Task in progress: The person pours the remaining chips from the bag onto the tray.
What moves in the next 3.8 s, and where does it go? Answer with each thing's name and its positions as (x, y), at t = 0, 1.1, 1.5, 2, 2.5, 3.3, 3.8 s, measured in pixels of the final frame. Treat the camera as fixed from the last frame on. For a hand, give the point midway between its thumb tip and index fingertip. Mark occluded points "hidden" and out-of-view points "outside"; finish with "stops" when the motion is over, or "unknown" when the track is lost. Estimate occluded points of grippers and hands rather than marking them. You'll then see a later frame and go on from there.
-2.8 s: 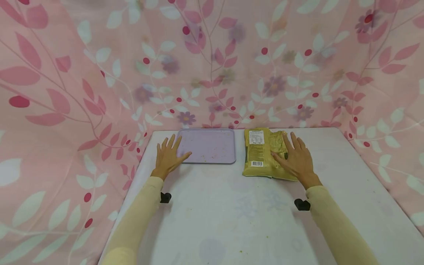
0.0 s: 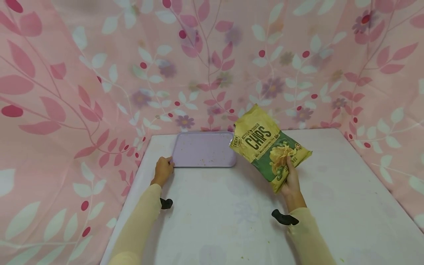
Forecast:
yellow and green chips bag: (268, 147) (249, 146) (244, 150) (243, 146) (238, 148) (232, 151) (232, 151)
lavender plastic tray: (204, 149) (202, 158) (203, 163) stops
left hand: (170, 161) (168, 171) stops
right hand: (286, 155) (261, 154) (260, 157) (259, 152) (255, 153) (249, 156) (248, 156)

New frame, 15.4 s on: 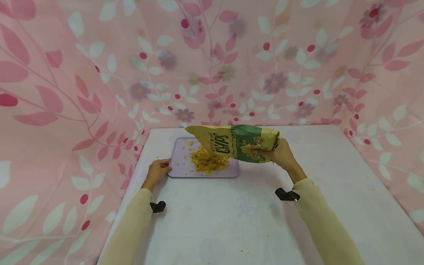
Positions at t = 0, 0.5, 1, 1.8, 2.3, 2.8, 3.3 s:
yellow and green chips bag: (235, 142) (232, 143) (231, 145) (233, 143) (232, 145) (236, 141) (257, 132)
right hand: (256, 146) (255, 147) (253, 149) (254, 148) (254, 149) (258, 147) (270, 144)

